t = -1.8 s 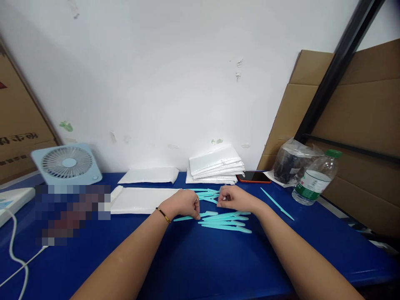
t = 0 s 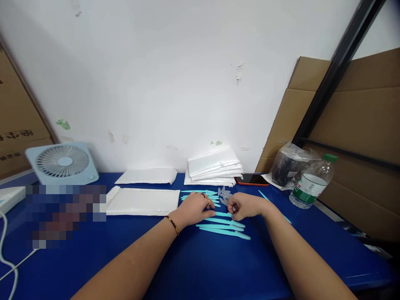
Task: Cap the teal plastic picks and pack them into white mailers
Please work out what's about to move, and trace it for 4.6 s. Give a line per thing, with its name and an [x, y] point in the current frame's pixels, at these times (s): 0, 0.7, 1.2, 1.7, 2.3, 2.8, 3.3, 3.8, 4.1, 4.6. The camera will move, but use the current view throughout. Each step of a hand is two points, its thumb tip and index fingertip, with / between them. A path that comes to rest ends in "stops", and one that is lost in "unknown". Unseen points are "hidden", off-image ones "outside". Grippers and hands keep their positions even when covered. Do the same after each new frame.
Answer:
bunch of teal plastic picks: [203, 197] [203, 197] [203, 197] [203, 197] [203, 197] [212, 200] [226, 230] [217, 231] stops
teal plastic pick: [225, 232] [225, 232] [225, 232] [225, 232] [222, 222] hidden hidden hidden hidden hidden
left hand: [215, 212]/[213, 211] [214, 217]/[210, 216] [209, 207]/[204, 201] [207, 206]/[204, 210] [218, 224]/[213, 222] [218, 215]/[209, 192] [225, 229]/[220, 220] [203, 207]/[203, 208] [203, 205]/[203, 206] [205, 205]/[204, 205]
right hand: [237, 219]/[235, 216] [234, 211]/[234, 209] [232, 198]/[233, 197] [232, 214]/[233, 213] [241, 227]/[239, 223] [233, 190]/[227, 190] [227, 198]/[229, 197] [228, 197]/[224, 196] [226, 207]/[224, 205] [224, 208]/[222, 207]

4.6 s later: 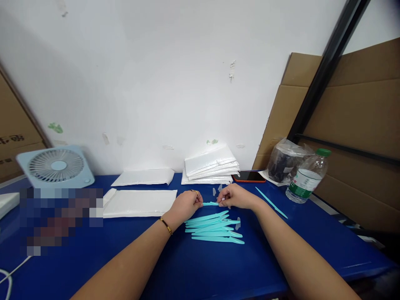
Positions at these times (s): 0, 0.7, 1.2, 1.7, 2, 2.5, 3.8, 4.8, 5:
left hand: [201, 204]/[201, 205] [204, 212]/[202, 214] [200, 207]/[200, 211] [199, 204]/[199, 208] [198, 203]/[199, 207] [204, 213]/[202, 212] [203, 210]/[203, 213] [213, 224]/[208, 221] [212, 219]/[208, 219]
right hand: [220, 207]/[219, 205] [220, 198]/[219, 197] [224, 201]/[223, 200] [224, 206]/[224, 205] [220, 207]/[221, 206] [231, 205]/[233, 204] [230, 208]/[229, 207] [237, 198]/[239, 198] [239, 200]/[238, 198]

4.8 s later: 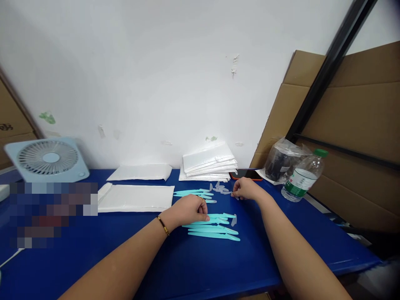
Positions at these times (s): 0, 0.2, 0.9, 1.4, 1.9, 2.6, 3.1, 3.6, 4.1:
left hand: [210, 221]/[205, 217] [209, 216]/[205, 215] [196, 202]/[194, 203] [195, 201]/[193, 203] [192, 200]/[191, 201] [198, 203]/[197, 200] [203, 209]/[201, 212] [196, 188]/[197, 190] [196, 189]/[197, 192]
right hand: [234, 196]/[236, 195] [236, 198]/[235, 195] [226, 204]/[222, 202] [225, 205]/[221, 203] [220, 203]/[218, 201] [215, 194]/[218, 194] [221, 198]/[221, 196] [216, 196]/[217, 196] [221, 187]/[221, 188]

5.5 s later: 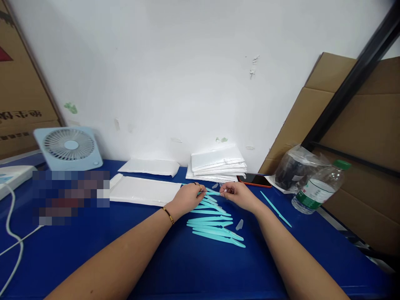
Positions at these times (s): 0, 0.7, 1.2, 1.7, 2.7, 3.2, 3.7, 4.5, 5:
bunch of teal plastic picks: [211, 217] [211, 217] [211, 217] [211, 217] [211, 217] [211, 217] [211, 217] [209, 197] [211, 197]
clear plastic cap: [240, 225] [233, 211] [226, 206] hidden hidden hidden hidden hidden hidden
left hand: [205, 193]/[206, 193] [209, 208]/[205, 206] [211, 206]/[207, 206] [215, 221]/[210, 216] [209, 201]/[212, 198] [213, 216]/[210, 211] [204, 205]/[205, 208] [208, 209]/[204, 191] [212, 205]/[211, 191]
right hand: [223, 194]/[223, 195] [238, 217]/[239, 214] [229, 210]/[229, 207] [232, 193]/[233, 193] [230, 205]/[229, 205] [223, 189]/[220, 189] [229, 208]/[227, 203] [232, 190]/[230, 189] [225, 188]/[217, 185]

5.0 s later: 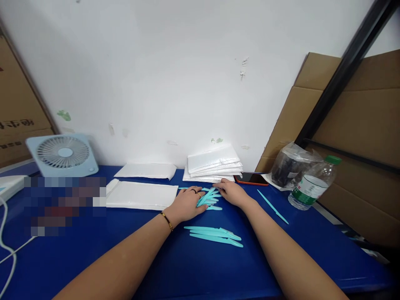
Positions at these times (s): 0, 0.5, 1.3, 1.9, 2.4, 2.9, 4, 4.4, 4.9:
teal plastic pick: [217, 239] [217, 239] [217, 239] [217, 239] [217, 239] [217, 239] [208, 192] [208, 191] hidden
left hand: [208, 206]/[208, 192] [202, 198]/[204, 192] [214, 240]/[211, 230] [208, 197]/[205, 200] [207, 196]/[204, 199] [203, 195]/[203, 190] [205, 192]/[202, 195] [205, 191]/[203, 195] [207, 202]/[206, 195]
right hand: [221, 189]/[214, 186] [233, 191]/[224, 186] [231, 204]/[228, 200] [236, 196]/[233, 195] [234, 196]/[232, 195] [231, 189]/[231, 190] [230, 193]/[229, 192] [230, 191]/[231, 192] [229, 199]/[230, 195]

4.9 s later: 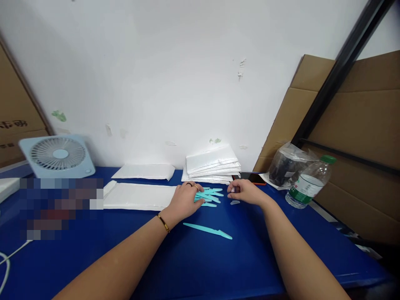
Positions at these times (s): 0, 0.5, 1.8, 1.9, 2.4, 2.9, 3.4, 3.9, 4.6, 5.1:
white padded mailer: [139, 197] [139, 197] [139, 197] [139, 197] [139, 197] [139, 197] [139, 197] [139, 197] [142, 189] [183, 222]
bunch of teal plastic picks: [207, 197] [207, 197] [209, 204] [209, 204] [204, 185] [209, 207] [208, 205] [216, 189] [240, 188] [240, 190]
teal plastic pick: [208, 230] [207, 191] hidden hidden hidden hidden hidden hidden hidden hidden
clear plastic cap: [235, 203] [223, 188] hidden hidden hidden hidden hidden hidden hidden hidden
left hand: [206, 202]/[205, 195] [205, 195]/[204, 197] [205, 210]/[205, 204] [205, 211]/[205, 206] [210, 191]/[207, 188] [218, 213]/[216, 211] [216, 205]/[214, 201] [221, 214]/[212, 212] [157, 210]/[171, 195] [180, 261]/[181, 213]
right hand: [228, 199]/[229, 195] [228, 189]/[228, 188] [217, 212]/[212, 204] [216, 212]/[213, 205] [206, 195]/[202, 175] [204, 205]/[212, 201] [211, 187]/[203, 182] [207, 185]/[205, 185] [230, 174]/[229, 181] [232, 174]/[234, 185]

